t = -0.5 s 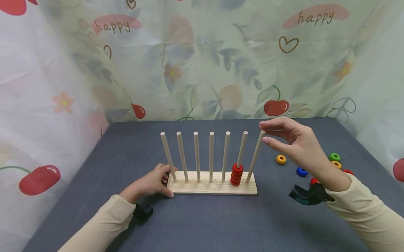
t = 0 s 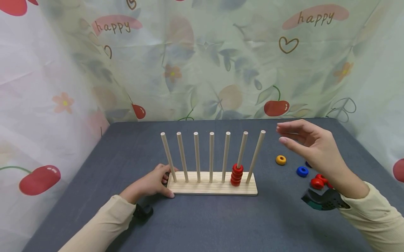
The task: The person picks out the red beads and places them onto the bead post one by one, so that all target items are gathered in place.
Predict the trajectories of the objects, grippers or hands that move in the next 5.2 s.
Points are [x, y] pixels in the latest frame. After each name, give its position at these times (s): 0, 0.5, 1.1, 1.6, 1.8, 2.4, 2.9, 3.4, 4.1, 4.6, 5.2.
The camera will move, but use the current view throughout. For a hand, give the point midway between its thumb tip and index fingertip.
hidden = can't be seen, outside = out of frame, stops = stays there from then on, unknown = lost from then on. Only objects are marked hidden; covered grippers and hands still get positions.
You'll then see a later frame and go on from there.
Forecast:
red wooden bead: [317, 184] [317, 184] [317, 184] [317, 184] [317, 184] [317, 184] [317, 184] [316, 183] [312, 183] [309, 184] [307, 187]
right hand: [278, 135] [296, 139] [310, 151] [316, 161] [314, 166] [314, 175] [314, 178] [312, 178] [305, 180] [304, 182] [302, 184]

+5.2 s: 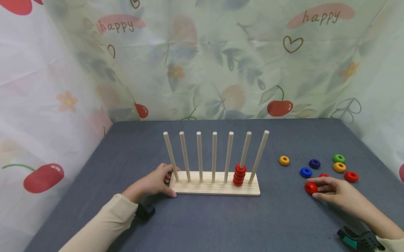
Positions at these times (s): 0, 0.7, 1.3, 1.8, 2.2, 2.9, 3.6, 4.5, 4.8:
red wooden bead: [311, 188] [310, 188] [311, 186] [309, 184] [309, 180] [306, 178] [305, 171] [305, 162] [305, 158]
right hand: [305, 185] [303, 185] [302, 184] [301, 181] [300, 178] [298, 176] [297, 168] [297, 160] [298, 156]

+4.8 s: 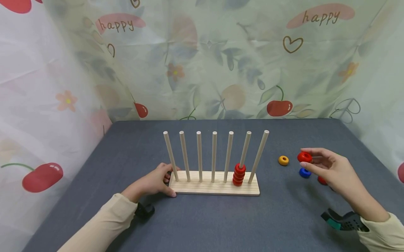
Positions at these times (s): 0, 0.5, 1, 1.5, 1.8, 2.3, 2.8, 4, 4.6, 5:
red wooden bead: [305, 157] [306, 153] [305, 149] [304, 148] [304, 146] [299, 143] [291, 140] [269, 132] [258, 125] [253, 123]
right hand: [297, 156] [298, 151] [297, 148] [296, 147] [296, 146] [292, 143] [285, 141] [264, 133] [254, 127] [250, 125]

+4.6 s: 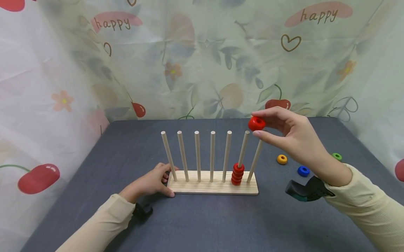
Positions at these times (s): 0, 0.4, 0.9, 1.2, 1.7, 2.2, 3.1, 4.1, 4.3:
red wooden bead: [257, 124] [251, 122] [249, 128] [249, 131] [248, 132] [243, 149] [240, 163] stops
right hand: [253, 126] [248, 124] [246, 130] [246, 132] [245, 133] [244, 134] [245, 135] [261, 135] [267, 136]

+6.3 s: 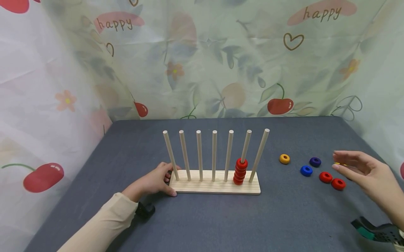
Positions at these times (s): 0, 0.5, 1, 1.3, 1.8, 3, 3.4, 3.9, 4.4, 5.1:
red wooden bead: [338, 184] [338, 184] [338, 184] [338, 184] [338, 184] [338, 184] [340, 184] [344, 178] [343, 174] [340, 170]
right hand: [327, 158] [331, 167] [330, 171] [329, 172] [326, 174] [328, 180] [330, 178] [336, 174] [332, 170] [330, 165]

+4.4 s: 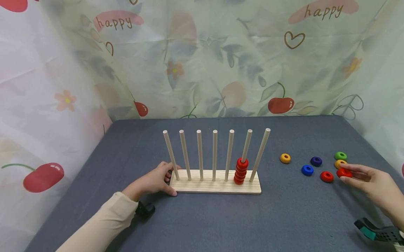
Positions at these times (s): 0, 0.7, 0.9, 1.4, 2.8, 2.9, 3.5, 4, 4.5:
red wooden bead: [344, 174] [342, 169] [341, 168] [341, 165] [332, 158] [331, 158] [326, 152] [316, 149] [308, 147]
right hand: [333, 169] [331, 165] [331, 163] [331, 160] [322, 154] [321, 154] [316, 149] [308, 146] [300, 146]

